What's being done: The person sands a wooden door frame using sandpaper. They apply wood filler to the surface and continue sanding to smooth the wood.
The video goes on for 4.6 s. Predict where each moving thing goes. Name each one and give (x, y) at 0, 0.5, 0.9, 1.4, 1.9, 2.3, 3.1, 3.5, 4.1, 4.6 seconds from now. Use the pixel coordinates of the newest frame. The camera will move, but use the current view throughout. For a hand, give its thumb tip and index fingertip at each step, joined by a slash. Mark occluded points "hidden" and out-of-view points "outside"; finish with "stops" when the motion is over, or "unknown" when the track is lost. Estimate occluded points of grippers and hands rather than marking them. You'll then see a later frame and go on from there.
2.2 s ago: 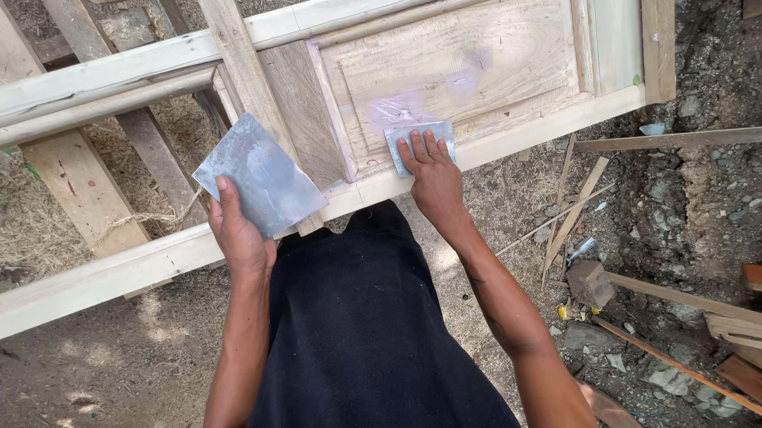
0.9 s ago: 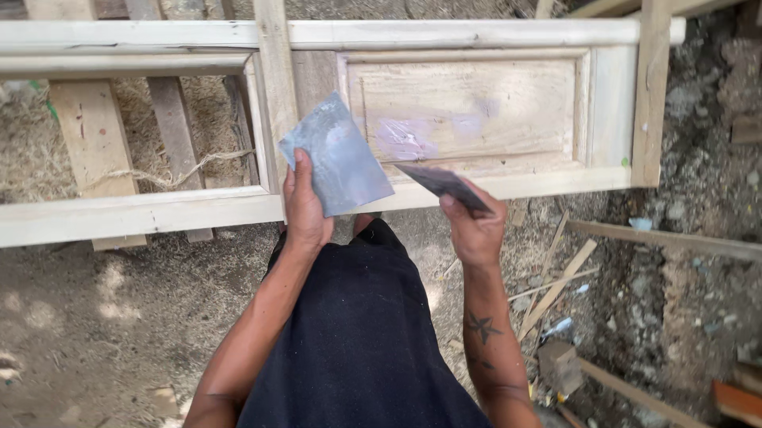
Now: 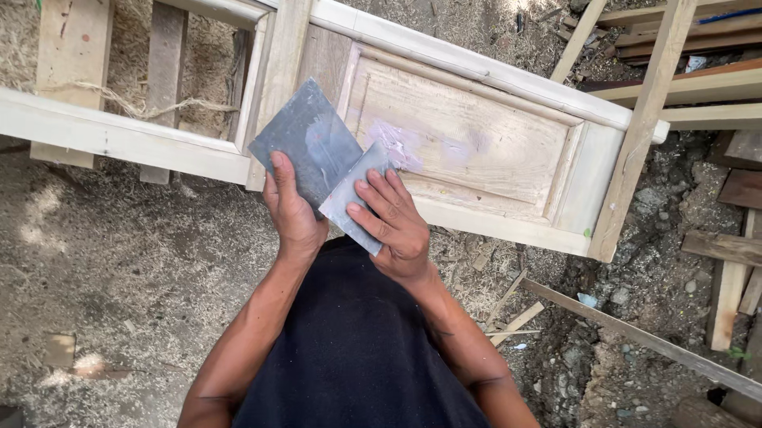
large metal putty plate: (306, 145) (371, 160) (366, 194) (316, 267) (334, 323) (338, 316) (349, 319) (352, 322) (368, 323) (380, 322)
small metal scraper: (360, 199) (452, 150) (476, 160) (432, 119) (397, 140) (398, 131) (397, 137) (394, 128) stops
left hand: (274, 158)/(292, 135) (340, 179)/(338, 150) (350, 219)/(360, 198) (307, 310)/(300, 282) (336, 362)/(323, 332) (340, 354)/(327, 323) (347, 353)/(332, 326) (351, 353)/(338, 325) (368, 354)/(354, 331) (381, 354)/(363, 331)
right hand: (351, 223)/(349, 204) (465, 166)/(442, 151) (478, 179)/(467, 179) (452, 129)/(440, 145) (420, 130)/(415, 149) (425, 124)/(416, 142) (421, 128)/(417, 146) (420, 114)/(416, 139) (422, 120)/(414, 142) (427, 112)/(416, 138)

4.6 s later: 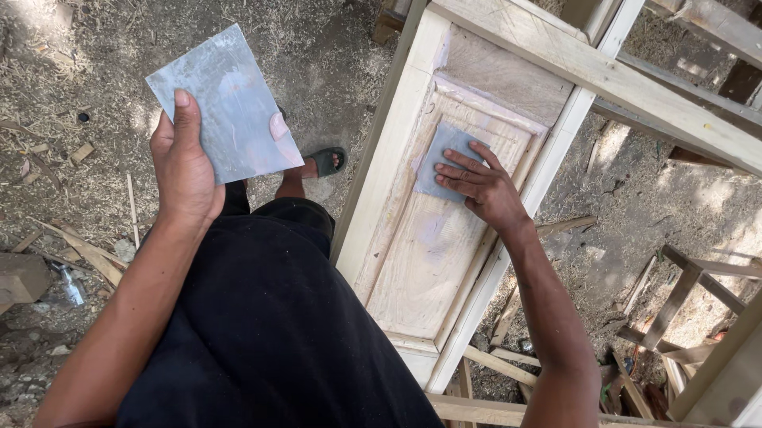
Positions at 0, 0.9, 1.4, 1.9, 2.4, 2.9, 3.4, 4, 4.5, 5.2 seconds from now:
large metal putty plate: (225, 107) (219, 139) (148, 157) (167, 154) (201, 150) (226, 148) (228, 144) (236, 145) (261, 154) (296, 153)
small metal scraper: (450, 164) (436, 164) (445, 160) (454, 167) (459, 171) (486, 183) (460, 156) (436, 182) (443, 202) (344, 230)
left hand: (179, 95)/(206, 80) (172, 126)/(214, 125) (97, 156)/(134, 141) (116, 154)/(157, 142) (156, 142)/(186, 133) (181, 138)/(212, 124) (185, 133)/(219, 126) (195, 131)/(227, 124) (223, 138)/(256, 136) (239, 134)/(290, 123)
right hand: (458, 195)/(437, 182) (443, 190)/(426, 185) (452, 179)/(439, 181) (461, 198)/(441, 190) (462, 197)/(446, 191) (484, 203)/(469, 197) (479, 173)/(466, 158) (424, 201)/(426, 171) (448, 234)/(447, 210) (352, 249)/(338, 233)

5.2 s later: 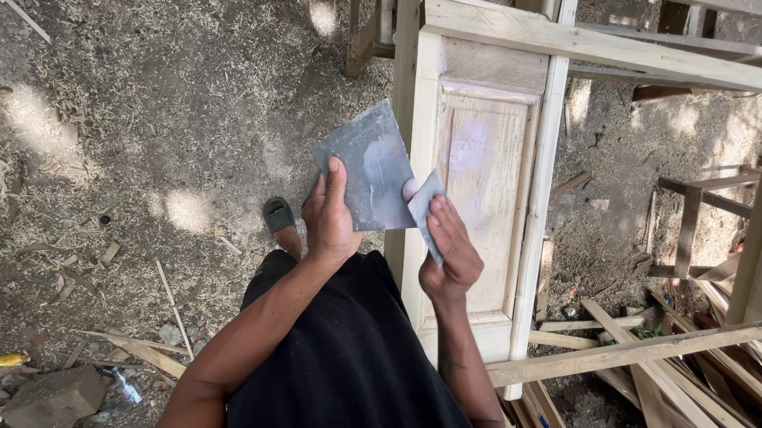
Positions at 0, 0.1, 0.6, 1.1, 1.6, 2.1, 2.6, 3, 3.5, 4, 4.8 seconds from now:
large metal putty plate: (368, 169) (370, 170) (401, 159) (339, 128) (306, 160) (312, 166) (316, 171) (323, 172) (303, 177) (310, 178) (312, 180)
small metal scraper: (427, 214) (445, 210) (452, 203) (478, 150) (480, 153) (473, 177) (473, 192) (481, 158) (476, 155) (472, 171) (471, 181)
left hand: (328, 164)/(353, 148) (323, 166)/(350, 151) (379, 140)/(398, 150) (310, 121)/(321, 113) (279, 152)/(289, 145) (286, 156)/(295, 149) (292, 162)/(300, 156) (298, 163)/(309, 159) (277, 169)/(287, 163) (285, 168)/(293, 161) (286, 170)/(296, 165)
right hand: (435, 229)/(426, 216) (453, 214)/(446, 202) (472, 218)/(442, 201) (504, 161)/(483, 149) (486, 168)/(470, 147) (472, 196)/(462, 170) (476, 217)/(464, 186) (506, 183)/(489, 159) (482, 176)/(465, 150) (475, 193)/(461, 165) (474, 205)/(461, 175)

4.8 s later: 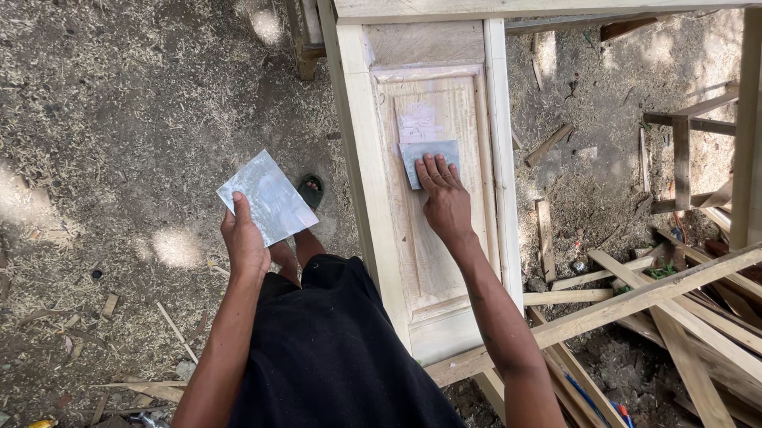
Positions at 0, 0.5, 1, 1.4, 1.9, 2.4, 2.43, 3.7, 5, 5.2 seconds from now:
large metal putty plate: (267, 199) (275, 186) (291, 117) (289, 83) (363, 46) (391, 18) (395, 14) outside outside outside
small metal scraper: (430, 164) (447, 175) (339, 178) (370, 148) (426, 119) (375, 52) (374, 54) (395, 140) (409, 107) (447, 144)
left hand: (236, 195)/(249, 187) (240, 183)/(257, 172) (249, 118)/(278, 105) (232, 67)/(259, 54) (352, 8)/(354, 35) outside/(393, 11) outside/(398, 3) outside outside outside
right hand: (439, 188)/(419, 160) (467, 197)/(456, 177) (357, 207)/(335, 188) (386, 185)/(369, 153) (430, 143)/(441, 127) (377, 93)/(386, 61) (379, 95)/(387, 65) (369, 140)/(393, 128) (404, 120)/(418, 116) (449, 149)/(452, 154)

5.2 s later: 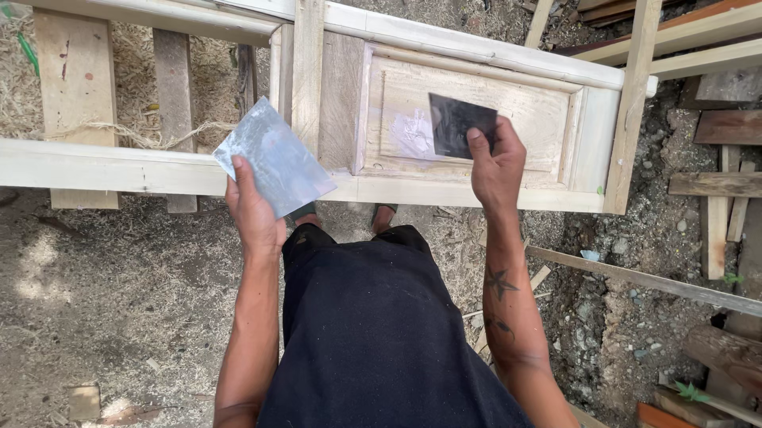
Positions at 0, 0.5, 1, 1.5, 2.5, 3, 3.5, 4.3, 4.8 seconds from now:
large metal putty plate: (274, 158) (358, 147) (374, 142) (329, 117) (310, 186) (312, 185) (323, 187) (331, 188) (361, 165)
small metal scraper: (462, 126) (429, 172) (477, 143) (451, 147) (454, 139) (450, 135) (450, 151) (469, 148) (467, 164)
left hand: (236, 161)/(244, 142) (327, 159)/(335, 133) (354, 143)/(366, 150) (302, 132)/(309, 108) (286, 197)/(288, 178) (289, 196)/(290, 177) (298, 195)/(301, 177) (307, 195)/(313, 180) (334, 176)/(336, 156)
right hand: (471, 129)/(471, 123) (447, 194)/(431, 185) (497, 156)/(478, 157) (486, 153)/(459, 151) (468, 155)/(445, 152) (459, 149)/(439, 143) (462, 166)/(440, 161) (485, 163)/(461, 165) (478, 178)/(474, 173)

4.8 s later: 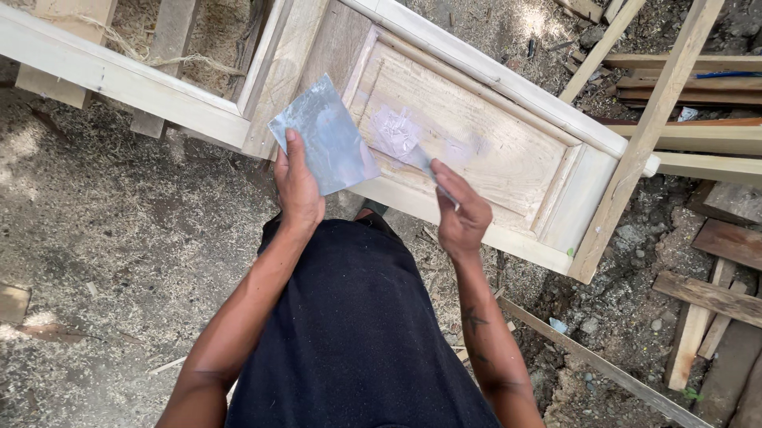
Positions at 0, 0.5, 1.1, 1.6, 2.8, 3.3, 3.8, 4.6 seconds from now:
large metal putty plate: (324, 137) (345, 119) (327, 101) (274, 113) (268, 130) (319, 134) (316, 139) (288, 122)
small metal scraper: (429, 169) (443, 165) (395, 191) (410, 163) (415, 179) (414, 175) (410, 191) (428, 179)
left hand: (289, 135)/(304, 120) (310, 120)/(331, 111) (295, 100)/(311, 86) (234, 107)/(250, 93) (234, 123)/(256, 114) (286, 125)/(309, 120) (272, 126)/(303, 116) (255, 113)/(272, 100)
right hand: (436, 187)/(431, 179) (454, 187)/(440, 176) (431, 205)/(409, 189) (422, 179)/(411, 160) (417, 197)/(405, 179) (424, 196)/(419, 184) (424, 203)/(407, 197) (427, 185)/(439, 173)

